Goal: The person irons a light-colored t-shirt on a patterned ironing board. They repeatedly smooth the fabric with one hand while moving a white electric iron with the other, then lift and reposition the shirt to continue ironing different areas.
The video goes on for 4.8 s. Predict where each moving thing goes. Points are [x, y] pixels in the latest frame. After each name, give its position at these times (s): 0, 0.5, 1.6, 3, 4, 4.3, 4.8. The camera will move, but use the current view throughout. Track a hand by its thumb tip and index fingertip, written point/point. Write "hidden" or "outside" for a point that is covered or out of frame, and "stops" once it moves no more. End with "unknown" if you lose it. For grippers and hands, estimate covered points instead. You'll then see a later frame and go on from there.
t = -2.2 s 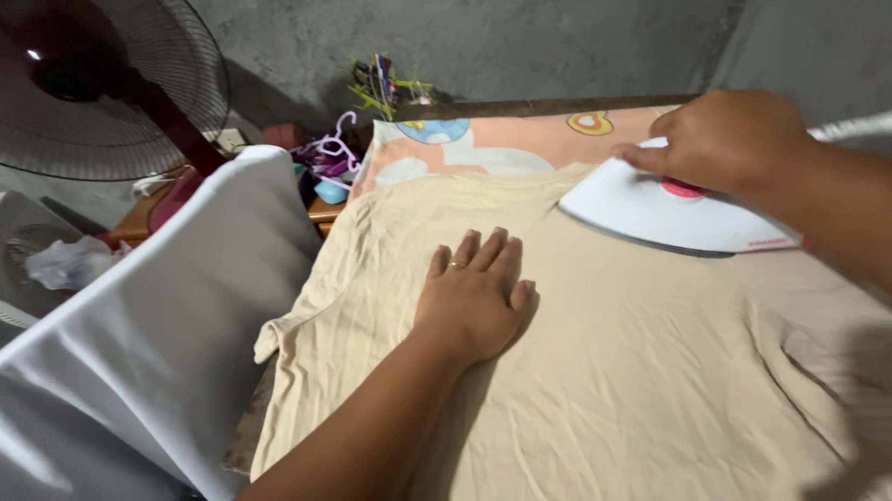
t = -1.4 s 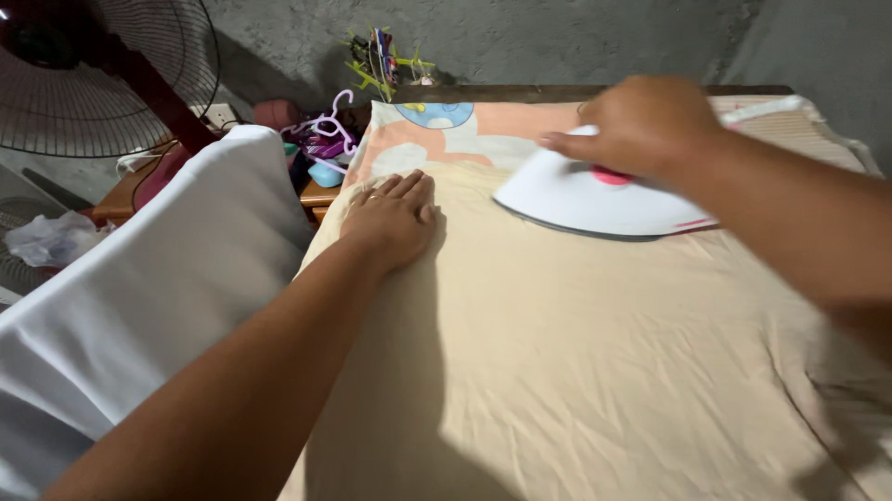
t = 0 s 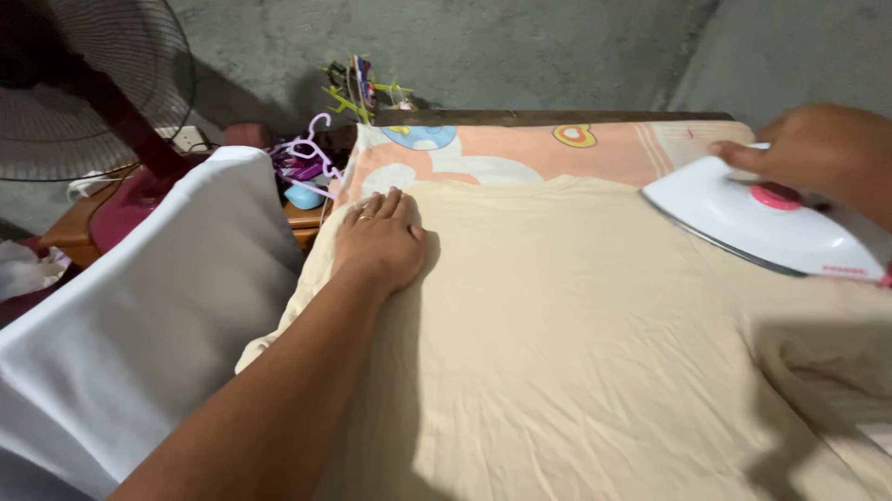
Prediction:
white electric iron: [764, 220] [793, 242] [838, 236] [811, 258] [825, 261] [825, 251] [800, 252]
left hand: [413, 226]/[403, 194] [413, 225]/[404, 195] [411, 230]/[401, 197] [406, 228]/[400, 196] [409, 224]/[403, 193] [410, 222]/[404, 192] [438, 284]/[437, 239]
right hand: [720, 153]/[779, 173] [750, 179]/[799, 202] [782, 189]/[821, 205] [815, 222]/[837, 227] [830, 176]/[853, 209] [821, 153]/[849, 205] [797, 181]/[817, 198]

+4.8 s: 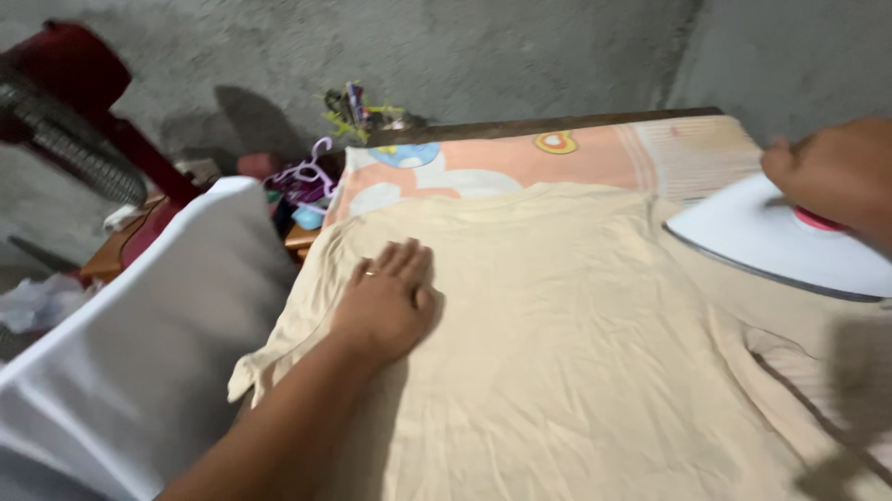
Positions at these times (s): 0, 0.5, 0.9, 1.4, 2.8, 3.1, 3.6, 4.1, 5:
white electric iron: [787, 242] [574, 278] [455, 299] [514, 282] [570, 272] [612, 266] [737, 212] [730, 181] [720, 159]
cream t-shirt: [537, 348] [537, 348] [537, 348] [508, 366] [510, 362] [516, 359] [521, 351] [521, 338] [509, 355]
left hand: [421, 292]/[421, 249] [395, 350]/[383, 297] [355, 352]/[360, 323] [272, 369]/[231, 364] [254, 326]/[252, 296] [303, 339]/[288, 282] [299, 327]/[285, 290] [298, 327]/[294, 281] [244, 283]/[267, 272]
right hand: [777, 170]/[802, 186] [541, 202]/[576, 231] [405, 245]/[472, 261] [472, 227]/[517, 231] [538, 203]/[581, 219] [585, 208]/[611, 212] [704, 150]/[726, 158] [705, 151]/[723, 153] [648, 250]/[676, 244]

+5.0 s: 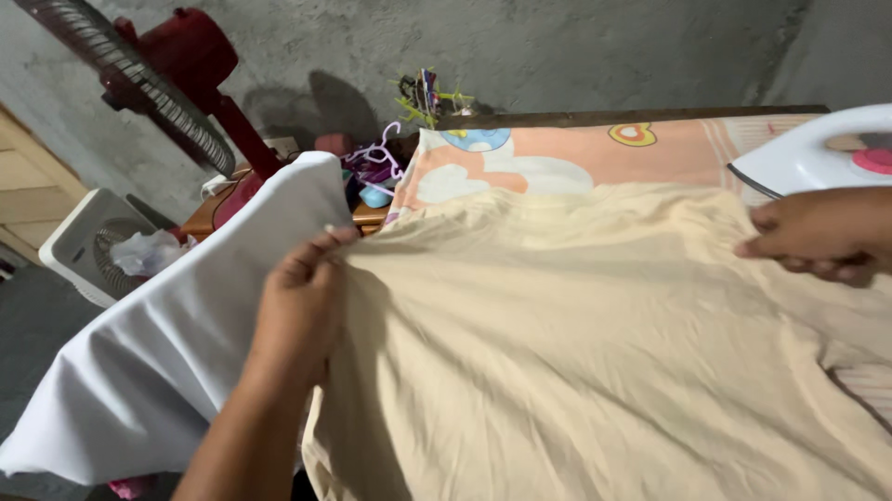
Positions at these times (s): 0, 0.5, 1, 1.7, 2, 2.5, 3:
cream t-shirt: [571, 348] [327, 339] [249, 347] [263, 376] [221, 350] [168, 368] [173, 362]
left hand: [333, 252]/[352, 244] outside outside [257, 327]/[264, 278] [276, 360]/[284, 310] [263, 465]/[280, 443] outside
right hand: [733, 252]/[766, 247] [448, 42]/[422, 70] [195, 109]/[194, 115] [304, 280]/[267, 240] [343, 287]/[351, 277] [237, 339]/[235, 333] outside

